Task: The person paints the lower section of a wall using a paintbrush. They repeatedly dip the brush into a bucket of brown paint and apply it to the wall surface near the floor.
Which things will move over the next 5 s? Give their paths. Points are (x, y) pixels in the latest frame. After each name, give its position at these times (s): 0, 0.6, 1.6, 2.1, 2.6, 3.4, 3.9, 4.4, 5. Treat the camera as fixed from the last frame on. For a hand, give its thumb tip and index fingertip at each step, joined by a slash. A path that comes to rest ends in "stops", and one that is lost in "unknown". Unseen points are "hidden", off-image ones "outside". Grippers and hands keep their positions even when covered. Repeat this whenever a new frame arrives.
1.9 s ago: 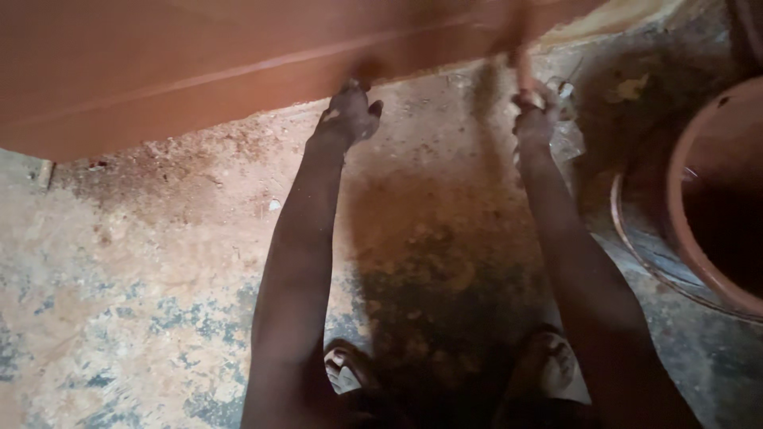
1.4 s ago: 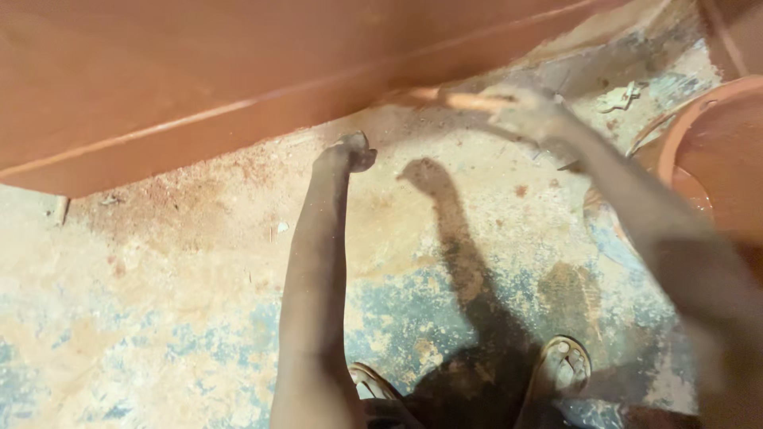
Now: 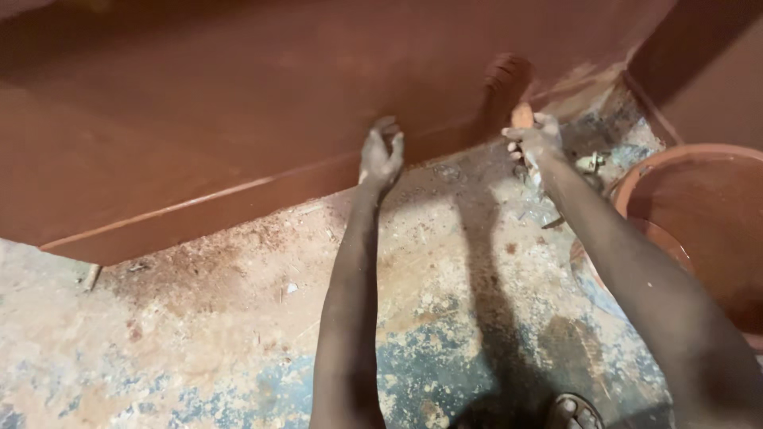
paintbrush with orange handle: (516, 102) (486, 76) (536, 61) (567, 55) (425, 97) (459, 85) (465, 80) (542, 61) (560, 50)
left hand: (395, 134)/(388, 119) (349, 115)/(338, 103) (341, 109)/(327, 98) (344, 104)/(333, 94) (364, 102)/(353, 90) (337, 95)/(331, 88) (350, 96)/(344, 89) (361, 101)/(354, 94) (348, 100)/(338, 91)
right hand: (508, 129)/(526, 119) (499, 108)/(503, 78) (515, 93)/(539, 76) (563, 90)/(571, 70) (452, 132)/(453, 100) (483, 119)/(480, 89) (474, 124)/(479, 98) (512, 94)/(539, 85) (545, 75)/(568, 52)

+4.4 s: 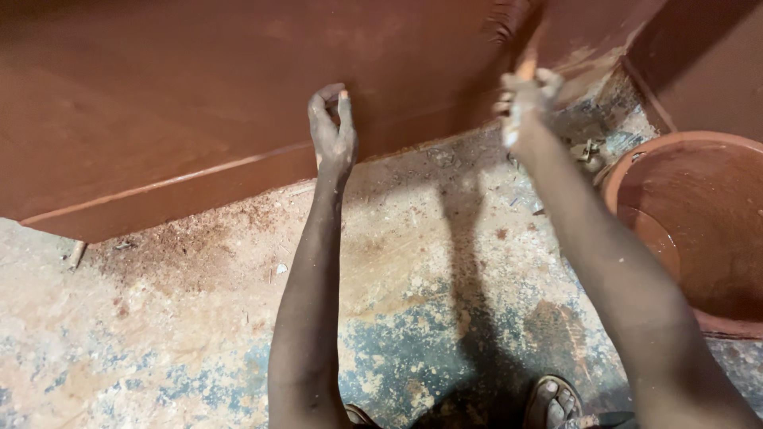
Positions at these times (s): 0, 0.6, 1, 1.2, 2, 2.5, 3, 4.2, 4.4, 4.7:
paintbrush with orange handle: (529, 45) (548, 32) (406, 65) (401, 69) (276, 156) (347, 151) (303, 172) (260, 186) (353, 158) (271, 181)
left hand: (344, 95)/(337, 87) (330, 93)/(320, 85) (396, 95)/(401, 90) (391, 92)/(410, 93) (298, 177)/(288, 179) (347, 191)/(353, 190) (327, 200)/(335, 202) (289, 198)/(292, 208) (352, 195)/(354, 187) (293, 206)/(297, 211)
right hand: (499, 81)/(528, 71) (534, 59)/(556, 34) (395, 101)/(418, 64) (408, 101)/(418, 72) (446, 164)/(452, 146) (446, 172)/(452, 157) (435, 180)/(442, 162) (434, 188)/(439, 170) stops

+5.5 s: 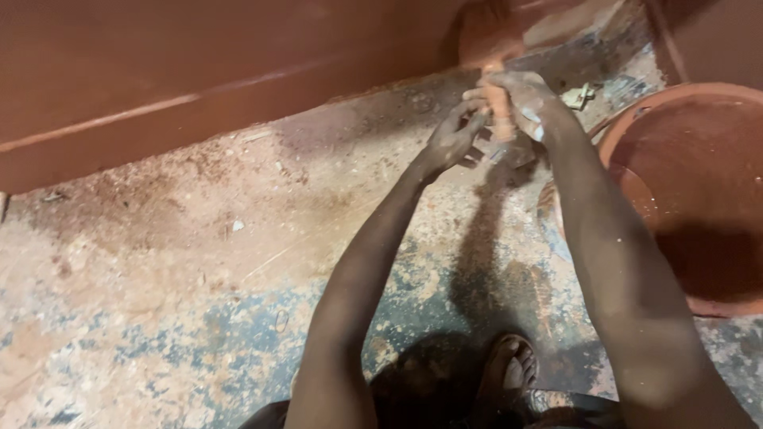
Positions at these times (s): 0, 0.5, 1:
paintbrush with orange handle: (492, 69) (493, 66) (538, 43)
left hand: (482, 111)/(476, 102) (421, 116)/(410, 115) (415, 113)/(405, 112)
right hand: (493, 78)/(487, 83) (499, 103)/(514, 76) (497, 77)/(521, 55)

